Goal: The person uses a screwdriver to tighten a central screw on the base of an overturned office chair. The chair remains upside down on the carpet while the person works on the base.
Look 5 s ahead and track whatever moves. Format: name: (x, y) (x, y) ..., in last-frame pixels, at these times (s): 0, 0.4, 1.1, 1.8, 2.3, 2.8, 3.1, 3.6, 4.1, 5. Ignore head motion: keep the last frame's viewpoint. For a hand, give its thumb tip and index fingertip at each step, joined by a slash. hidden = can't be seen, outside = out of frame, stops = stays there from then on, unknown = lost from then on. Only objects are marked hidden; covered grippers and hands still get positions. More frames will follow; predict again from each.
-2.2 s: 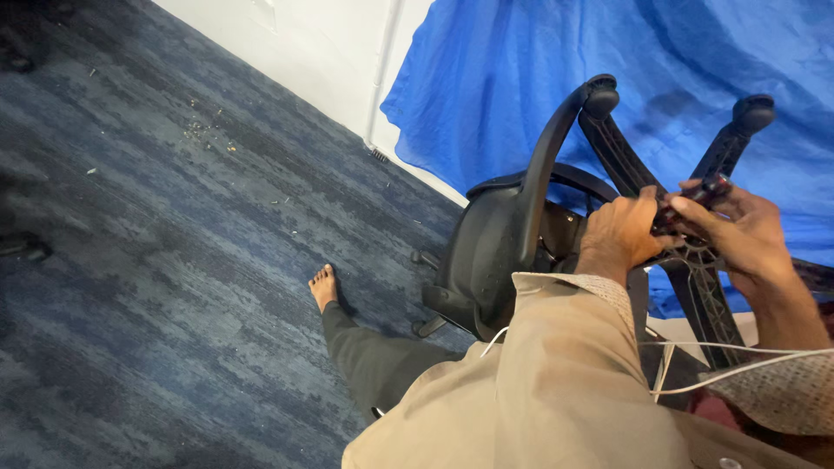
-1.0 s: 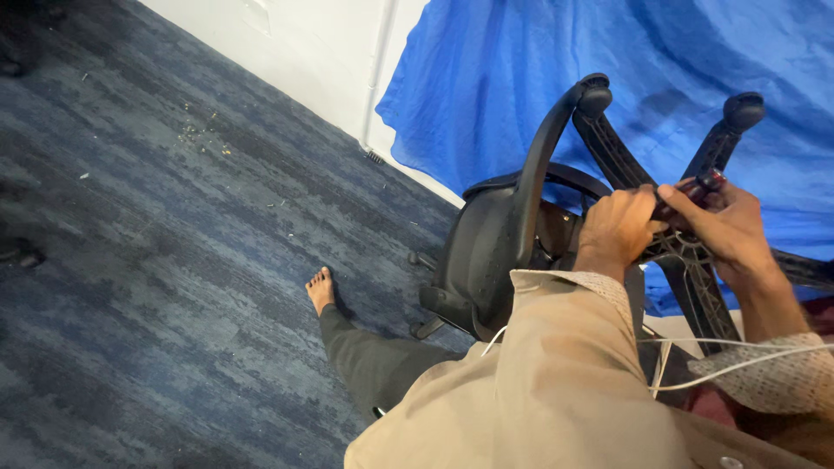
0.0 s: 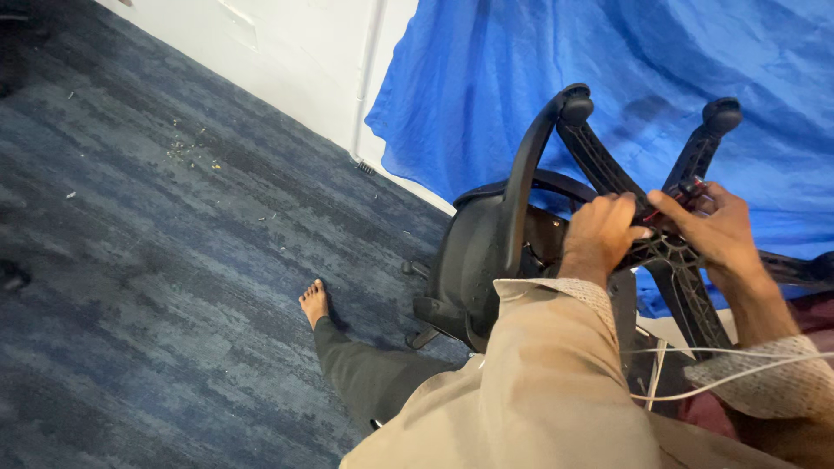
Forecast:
red and black screwdriver: (667, 203) (675, 204) (663, 192) (659, 185) (659, 185) (660, 188) (658, 190) (654, 185) (655, 184) (650, 180)
left hand: (652, 231)/(632, 196) (671, 232)/(646, 210) (644, 221)/(634, 192) (650, 210)/(632, 188) (652, 214)/(629, 192) (650, 214)/(635, 189) (651, 227)/(631, 198) (652, 222)/(631, 197) (649, 219)/(629, 192) (639, 208)/(625, 186)
right hand: (656, 196)/(669, 193) (664, 205)/(679, 194) (654, 191)/(667, 185) (660, 177)/(664, 165) (659, 179)/(661, 168) (660, 180)/(657, 168) (646, 187)/(662, 181) (647, 183)/(659, 174) (644, 184)/(661, 170) (652, 183)/(654, 155)

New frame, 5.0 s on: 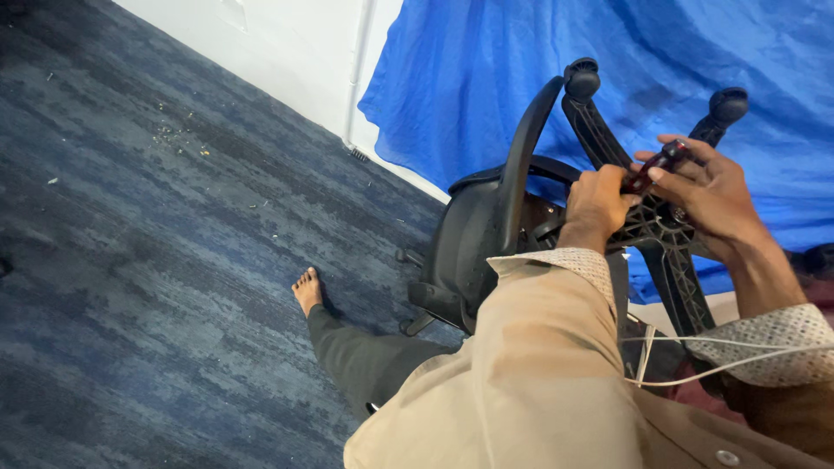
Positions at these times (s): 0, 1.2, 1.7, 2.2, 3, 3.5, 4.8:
red and black screwdriver: (653, 168) (670, 192) (672, 188) (667, 183) stops
left hand: (640, 197)/(626, 175) (658, 215)/(643, 197) (653, 216)/(642, 193) (654, 221)/(635, 193) (657, 225)/(633, 194) (655, 230)/(632, 206) (656, 213)/(634, 193)
right hand: (656, 171)/(658, 143) (678, 188)/(687, 170) (660, 179)/(673, 173) (653, 180)/(667, 169) (661, 182)/(665, 166) (666, 187)/(668, 172) (674, 177)/(672, 167)

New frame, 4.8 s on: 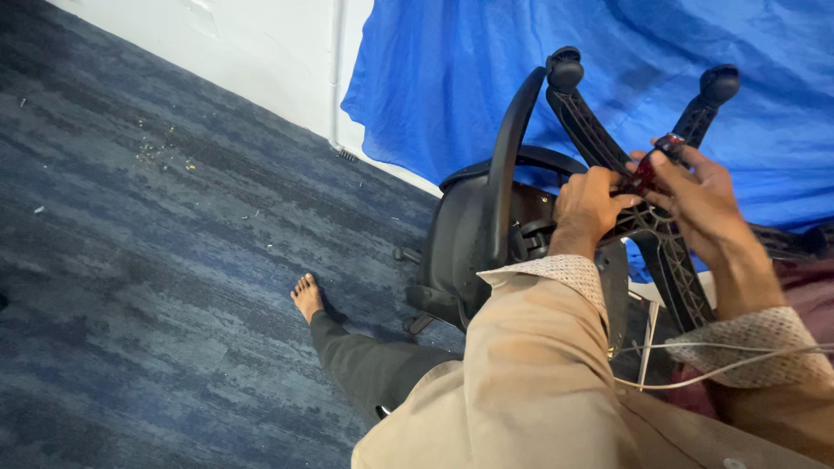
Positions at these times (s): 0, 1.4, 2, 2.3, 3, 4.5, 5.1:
right hand: (658, 159)/(657, 148) (634, 161)/(643, 151) (650, 161)/(648, 148) (627, 164)/(639, 160) (653, 165)/(654, 146) (642, 167)/(639, 152) (630, 162)/(641, 155)

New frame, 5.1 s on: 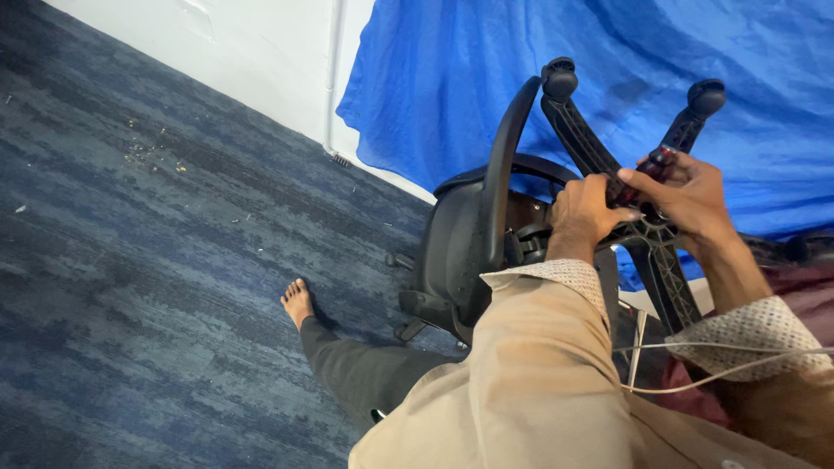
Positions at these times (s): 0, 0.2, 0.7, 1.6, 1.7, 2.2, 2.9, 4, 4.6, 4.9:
right hand: (627, 172)/(637, 166) (648, 173)/(640, 157) (646, 175)/(641, 160) (645, 166)/(643, 153) (650, 177)/(651, 150) (651, 175)/(654, 147) (631, 175)/(647, 169) (630, 169)/(648, 160) (646, 162)/(645, 150) (632, 170)/(643, 163)

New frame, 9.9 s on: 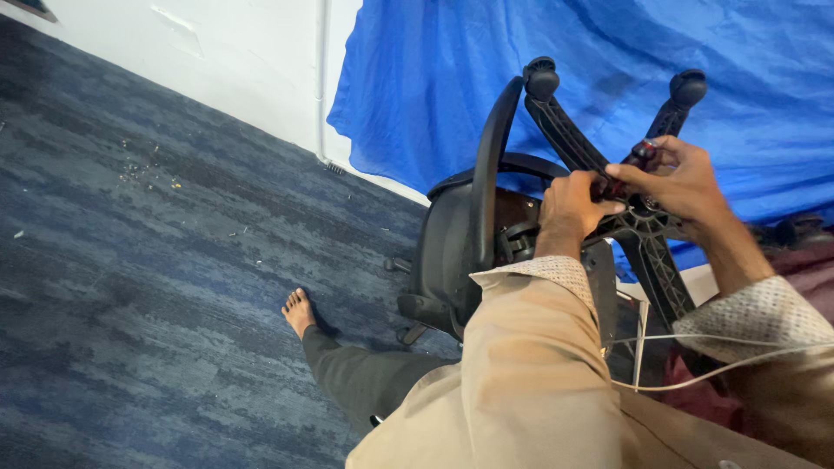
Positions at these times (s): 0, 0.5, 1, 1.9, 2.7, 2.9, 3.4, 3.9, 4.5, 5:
right hand: (617, 168)/(631, 156) (618, 166)/(634, 154) (617, 165)/(631, 155) (626, 169)/(630, 151) (617, 163)/(626, 162) (639, 171)/(634, 151) (638, 173)/(635, 146) (642, 170)/(638, 147) (633, 168)/(632, 146) (630, 174)/(628, 152)

